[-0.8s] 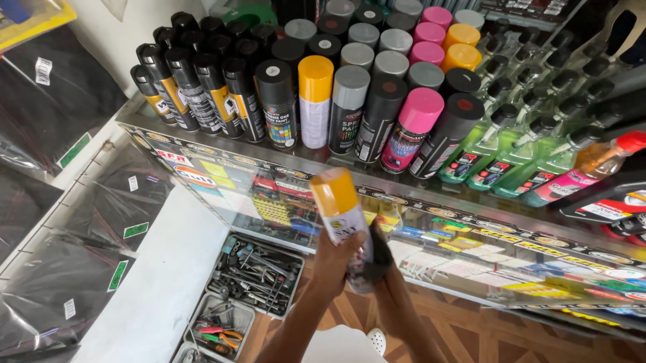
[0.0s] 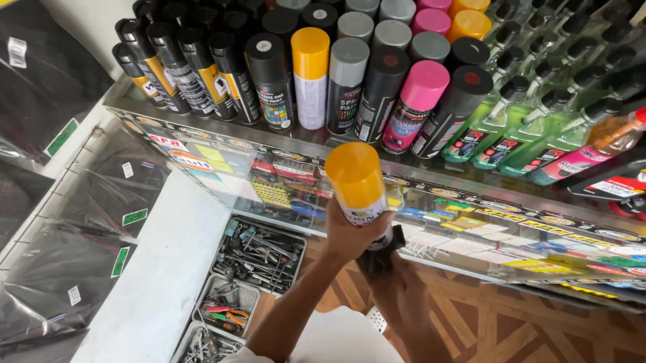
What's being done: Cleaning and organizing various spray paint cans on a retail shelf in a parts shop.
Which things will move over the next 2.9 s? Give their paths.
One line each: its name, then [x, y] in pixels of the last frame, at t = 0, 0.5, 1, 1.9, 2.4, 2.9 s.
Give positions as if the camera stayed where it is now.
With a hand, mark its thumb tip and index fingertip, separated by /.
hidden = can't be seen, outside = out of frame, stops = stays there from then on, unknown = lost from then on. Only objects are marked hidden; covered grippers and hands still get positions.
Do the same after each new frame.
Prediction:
white spray can with yellow cap: [364, 205] [372, 208] [371, 228] [356, 221] [383, 192] [445, 42]
dark cleaning cloth: [382, 257] [422, 223] [407, 184] [400, 198] [443, 162] outside
left hand: [389, 214]/[370, 188] [389, 233]/[377, 192] [384, 254]/[379, 227] [374, 246]/[364, 217] [406, 217]/[385, 179] [475, 104]/[456, 30]
right hand: [394, 255]/[374, 232] [423, 247]/[423, 219] [374, 219]/[377, 200] [387, 212]/[388, 183] [412, 187]/[416, 152] [442, 45]/outside

